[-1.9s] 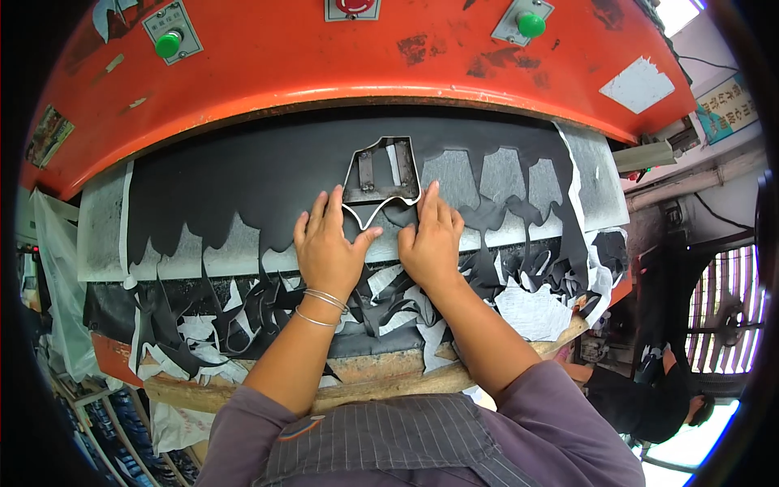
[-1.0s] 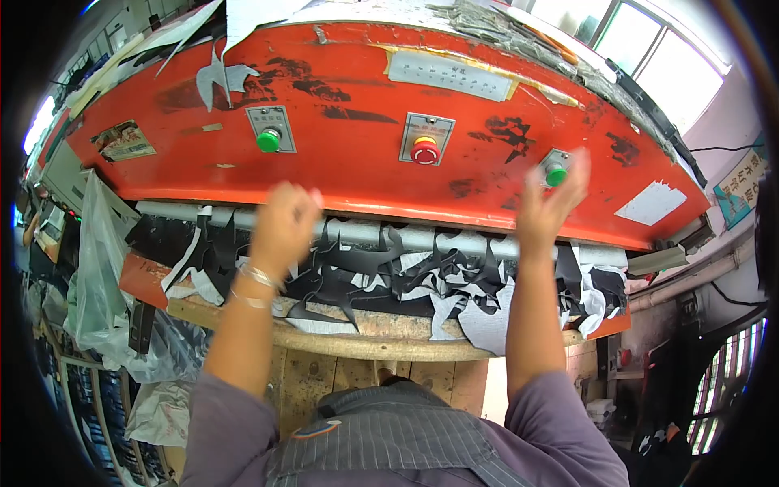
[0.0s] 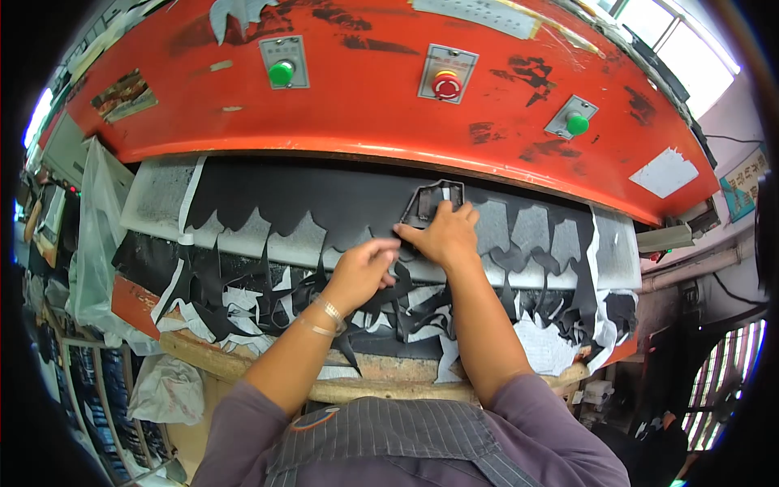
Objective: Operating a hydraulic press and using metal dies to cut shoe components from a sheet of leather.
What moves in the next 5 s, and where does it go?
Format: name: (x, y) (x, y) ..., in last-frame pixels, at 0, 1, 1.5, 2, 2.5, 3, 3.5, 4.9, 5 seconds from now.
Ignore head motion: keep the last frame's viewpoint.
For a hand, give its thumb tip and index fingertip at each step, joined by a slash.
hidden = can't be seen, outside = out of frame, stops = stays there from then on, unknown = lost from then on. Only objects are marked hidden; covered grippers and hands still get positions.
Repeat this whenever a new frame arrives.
metal cutting die: (432, 205) (370, 198) (371, 195) (366, 210) (365, 205) (364, 199) (363, 193) (316, 174) (308, 177)
sliding press table with wooden handle bar: (371, 286) (371, 286) (371, 286) (371, 286) (371, 286) (402, 302) (352, 286) (335, 280) (335, 280)
left hand: (392, 256)/(396, 246) (353, 260)/(327, 225) (356, 240)/(332, 205) (348, 245)/(322, 207) (237, 159)/(230, 177) (296, 363)/(293, 360) (292, 345)/(292, 343) (293, 229)/(271, 190) (290, 224)/(267, 185)
right hand: (404, 230)/(452, 209) (363, 219)/(400, 197) (392, 245)/(415, 210) (407, 220)/(448, 182) (627, 149)/(663, 146) (419, 367)/(424, 348) (343, 214)/(402, 200) (306, 178)/(343, 165) (316, 192)/(350, 174)

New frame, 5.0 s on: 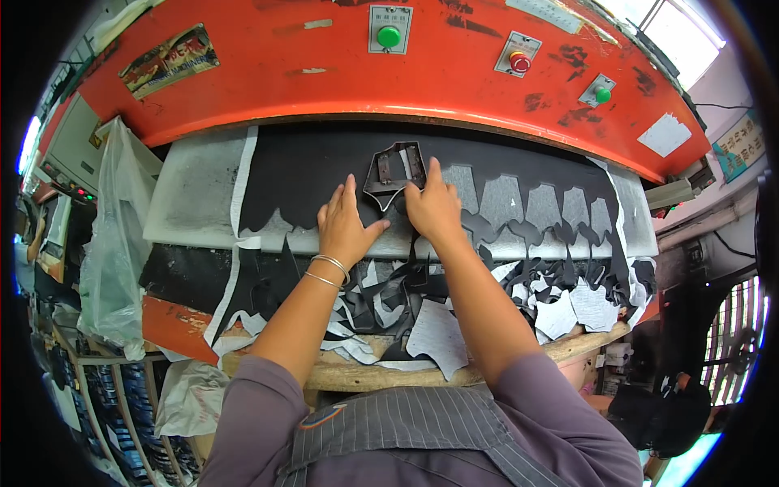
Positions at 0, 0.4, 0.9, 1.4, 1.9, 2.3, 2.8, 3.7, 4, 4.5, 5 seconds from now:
metal cutting die: (394, 172) (403, 172) (403, 186) (404, 187) (405, 187) (406, 188) (425, 218) (341, 171) (342, 172) hidden hidden
cut leather piece with grey backing: hidden hidden hidden hidden hidden hidden (410, 215) (424, 342) stops
left hand: (382, 221)/(353, 181) (387, 216)/(366, 180) (377, 200)/(350, 164) (416, 291)/(397, 299) (396, 377)/(390, 375) (386, 290)/(389, 285) (420, 230)/(405, 188) (332, 211)/(309, 181) (331, 216)/(308, 183) (360, 170)/(348, 143) (379, 303)/(358, 306)
right hand: (409, 187)/(436, 168) (425, 218)/(445, 187) (515, 169)/(547, 147) (608, 226)/(622, 206) (443, 381)/(449, 366) (390, 220)/(436, 187) (437, 242)/(435, 226) (372, 217)/(388, 184) (374, 222)/(388, 187) (617, 142)/(634, 138) (621, 221)/(625, 205)

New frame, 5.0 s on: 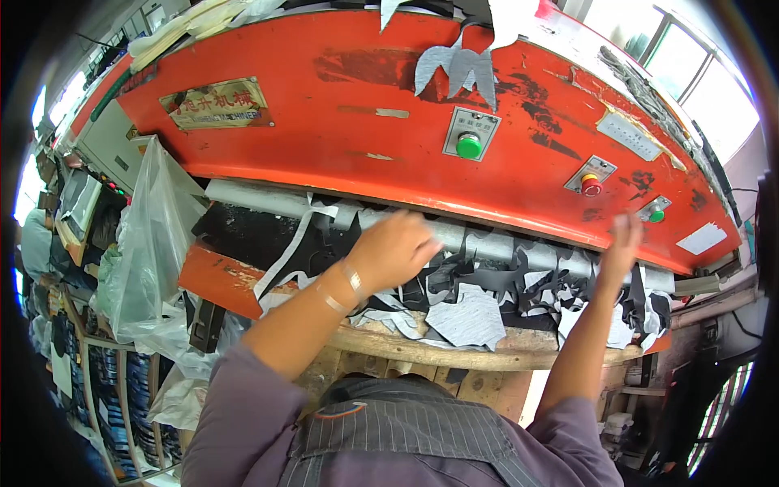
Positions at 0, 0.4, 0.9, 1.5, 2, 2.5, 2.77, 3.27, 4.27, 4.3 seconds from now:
metal cutting die: hidden hidden (405, 174) (431, 215) (371, 178) (356, 166) (356, 170) (353, 164) hidden hidden
sliding press table with wooden handle bar: (432, 286) (433, 273) (403, 255) (403, 255) (403, 255) (403, 255) (403, 255) (403, 255) (430, 288) (426, 289)
cut leather piece with grey backing: hidden hidden hidden (418, 218) (371, 306) (365, 298) stops
left hand: (438, 248)/(420, 252) (362, 327)/(353, 331) (373, 233)/(380, 238) (426, 241)/(412, 171) (349, 304)/(345, 297) (347, 199)/(328, 171) (348, 204)/(329, 175) (341, 200)/(320, 170) (356, 312)/(346, 314) (341, 325)/(332, 326)
right hand: (621, 216)/(625, 209) (384, 358)/(393, 340) (389, 197)/(432, 184) (438, 224)/(426, 221) (354, 200)/(385, 190) (376, 196)/(396, 172) (378, 203)/(395, 178) (373, 199)/(398, 171) (668, 233)/(670, 226) (663, 231)/(667, 219)

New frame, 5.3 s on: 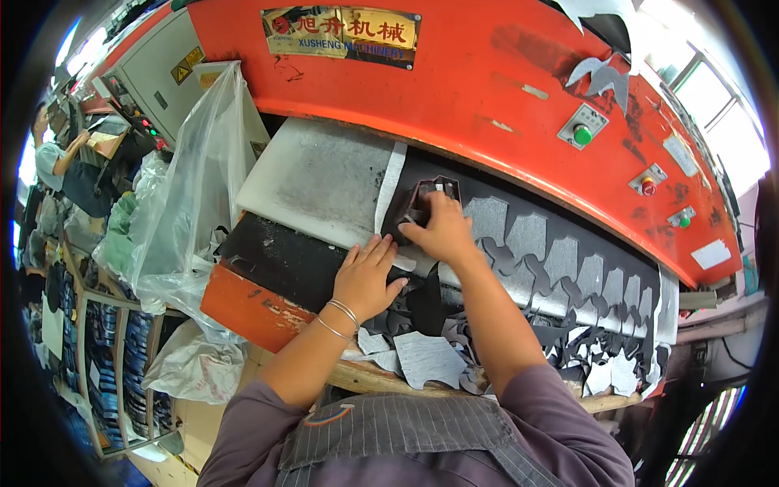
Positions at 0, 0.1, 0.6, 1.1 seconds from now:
metal cutting die: (432, 198) (446, 212) (503, 275) (587, 311)
black cut leather piece: hidden hidden (421, 284) (385, 309)
left hand: (402, 283)/(392, 244) (403, 283)/(389, 237) (416, 295)/(408, 292) (374, 331)/(358, 318)
right hand: (406, 231)/(430, 202) (428, 230)/(446, 201) (494, 301)/(508, 264) (540, 316)/(565, 308)

